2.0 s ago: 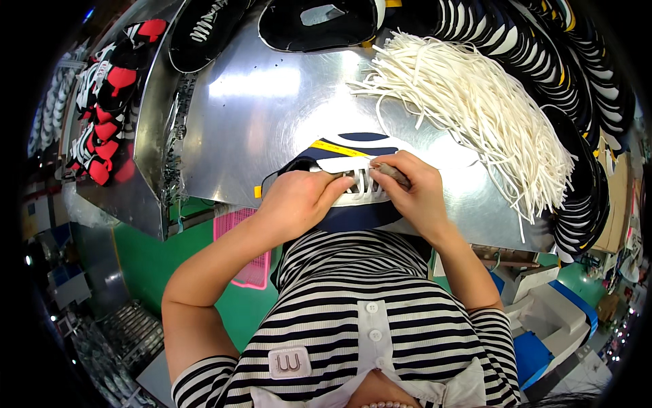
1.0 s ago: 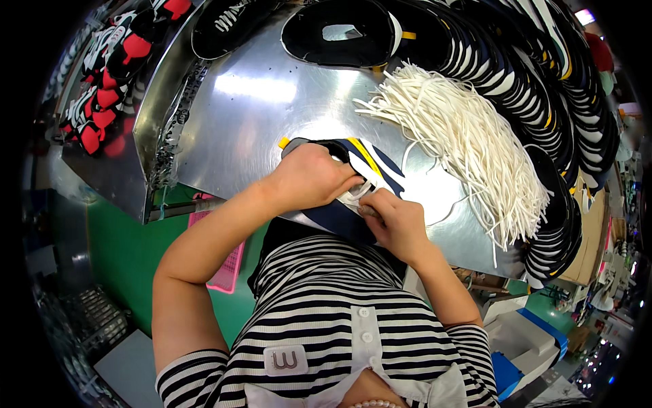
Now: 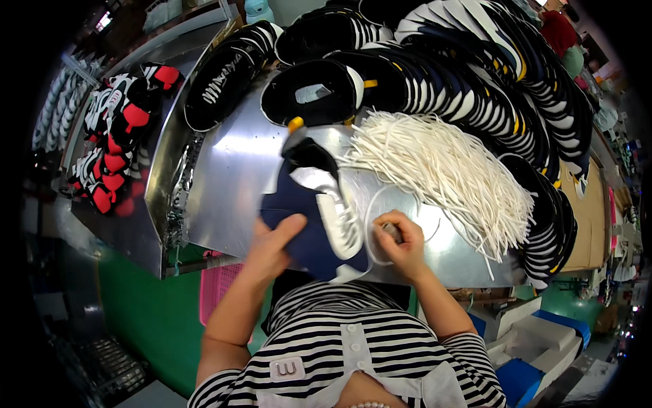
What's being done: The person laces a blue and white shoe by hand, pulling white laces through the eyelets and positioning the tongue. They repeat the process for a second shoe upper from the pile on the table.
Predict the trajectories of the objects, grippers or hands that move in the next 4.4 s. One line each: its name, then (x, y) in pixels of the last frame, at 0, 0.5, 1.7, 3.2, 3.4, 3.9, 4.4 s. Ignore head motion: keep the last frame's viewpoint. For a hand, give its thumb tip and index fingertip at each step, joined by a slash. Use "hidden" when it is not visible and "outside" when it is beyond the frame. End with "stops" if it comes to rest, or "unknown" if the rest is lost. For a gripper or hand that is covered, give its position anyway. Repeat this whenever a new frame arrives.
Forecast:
navy and white shoe upper: (314, 209) (211, 99) (225, 85) stops
navy and white shoe upper: (312, 94) (312, 94) (288, 220) (318, 218) (318, 220) (320, 213) (311, 228)
lacing hook tool: (390, 231) (428, 223) hidden (369, 224) (365, 228) (371, 232) hidden
white shoelace: (371, 219) (368, 235) (468, 261) (350, 214) (351, 217) (349, 220) (343, 232)
left hand: (300, 216)/(297, 193) (243, 86)/(245, 82) (358, 251)/(362, 235) (339, 222)/(348, 215) (339, 221)/(344, 213) (339, 219)/(343, 211) (331, 230)/(333, 223)
right hand: (381, 228)/(382, 219) (423, 225)/(429, 215) (501, 297)/(504, 283) (352, 223)/(366, 209) (351, 227)/(364, 215) (360, 228)/(364, 223) (356, 230)/(364, 209)

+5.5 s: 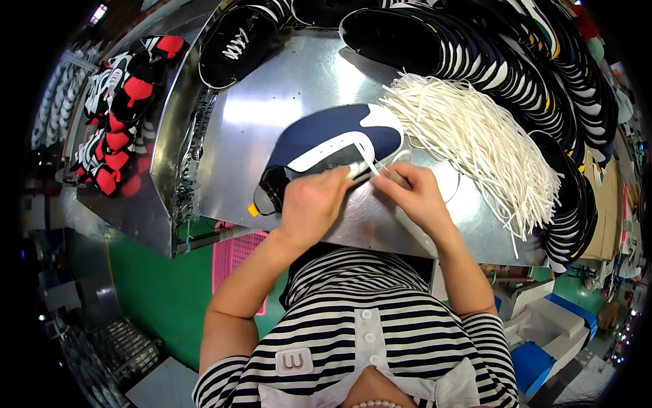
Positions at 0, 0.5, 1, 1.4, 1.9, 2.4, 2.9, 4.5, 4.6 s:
navy and white shoe upper: (328, 155) (317, 105) (339, 182) (339, 180) (345, 181) (349, 187) (352, 190) (353, 183) (351, 183)
lacing hook tool: (395, 177) (405, 177) (417, 176) (393, 157) (394, 212) (423, 193) (451, 173) hidden hidden
white shoelace: (369, 163) (390, 187) (392, 202) (379, 183) (374, 175) (370, 174) (385, 235) (366, 221) (365, 221)
left hand: (352, 184)/(349, 173) (338, 152)/(336, 136) (355, 200)/(355, 190) (370, 198)/(357, 191) (379, 187)/(352, 190) (369, 211)/(376, 201) (358, 226)/(373, 215) (362, 180)/(359, 177) (361, 181)/(358, 178)
right hand: (376, 184)/(387, 188) (421, 291)/(424, 286) (395, 180)/(388, 177) (378, 161)/(383, 146) (390, 210)/(391, 209) (375, 209)/(383, 203) (441, 178)/(446, 172) (398, 194)/(406, 182) (398, 195)/(406, 182)

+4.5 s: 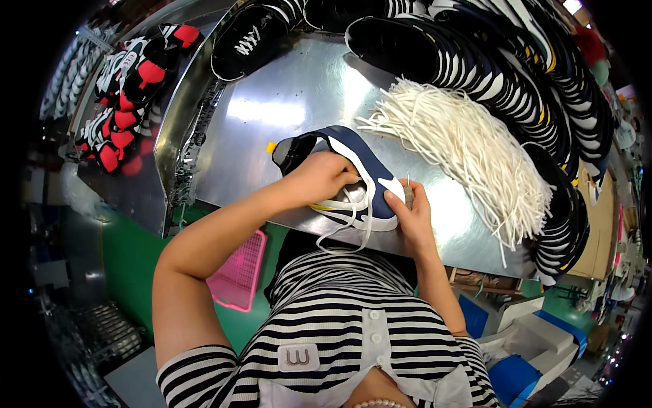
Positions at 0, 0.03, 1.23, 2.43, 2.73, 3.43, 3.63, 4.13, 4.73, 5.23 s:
navy and white shoe upper: (344, 178) (343, 179) (338, 176) (348, 164) (335, 181) (337, 180) stops
lacing hook tool: hidden hidden hidden (399, 178) (391, 181) (387, 198) (380, 197) (380, 199) (378, 197) (391, 203)
white shoelace: (354, 216) (354, 216) (347, 216) (372, 182) (364, 192) (364, 197) (363, 200) (360, 207) (360, 210) (367, 206)
left hand: (353, 176)/(351, 173) (352, 176)/(350, 175) (330, 170)/(331, 165) (353, 158)/(353, 151) (350, 162)/(345, 189) (351, 189)/(351, 181) (357, 190)/(356, 184) (361, 196)/(358, 190) (363, 193)/(360, 187) (364, 192)/(356, 184)
right hand: (387, 193)/(397, 182) (387, 194)/(396, 183) (378, 192)/(393, 181) (382, 177)/(384, 172) (374, 182)/(376, 172) (372, 199)/(382, 183) (368, 198)/(377, 182) (367, 200)/(378, 182) (371, 200)/(379, 181) (382, 200)/(386, 195)

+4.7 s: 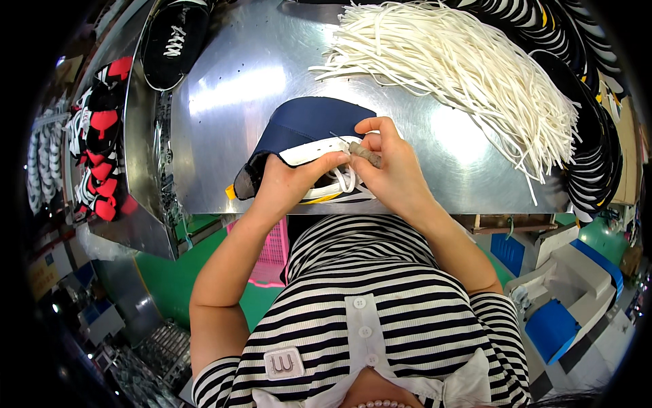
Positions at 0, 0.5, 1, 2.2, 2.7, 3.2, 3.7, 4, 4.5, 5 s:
navy and white shoe upper: (309, 149) (311, 150) (314, 156) (308, 156) (315, 152) (316, 152) (312, 165) (319, 170) (308, 169) (309, 167)
lacing hook tool: (364, 153) (378, 159) hidden hidden (364, 186) (352, 183) (341, 180) (443, 79) (347, 148) (352, 165)
white shoelace: (344, 175) (351, 169) (343, 186) (309, 159) (338, 161) (339, 156) (338, 198) (349, 174) (342, 187) (342, 187)
left hand: (342, 157)/(338, 149) (343, 153)/(334, 145) (339, 162)/(337, 154) (242, 206)/(239, 203) (329, 179)/(315, 164) (336, 192)/(330, 183) (334, 205)/(324, 201) (333, 206)/(321, 185) (326, 168)/(304, 145) (317, 170)/(302, 149)
right hand: (355, 160)/(360, 134) (366, 159)/(371, 150) (352, 156)/(358, 153) (349, 118)/(353, 105) (359, 190)/(359, 173) (339, 178)/(346, 165) (340, 189)/(329, 176) (369, 117)/(355, 92) (330, 155)/(328, 149) (342, 168)/(346, 155)

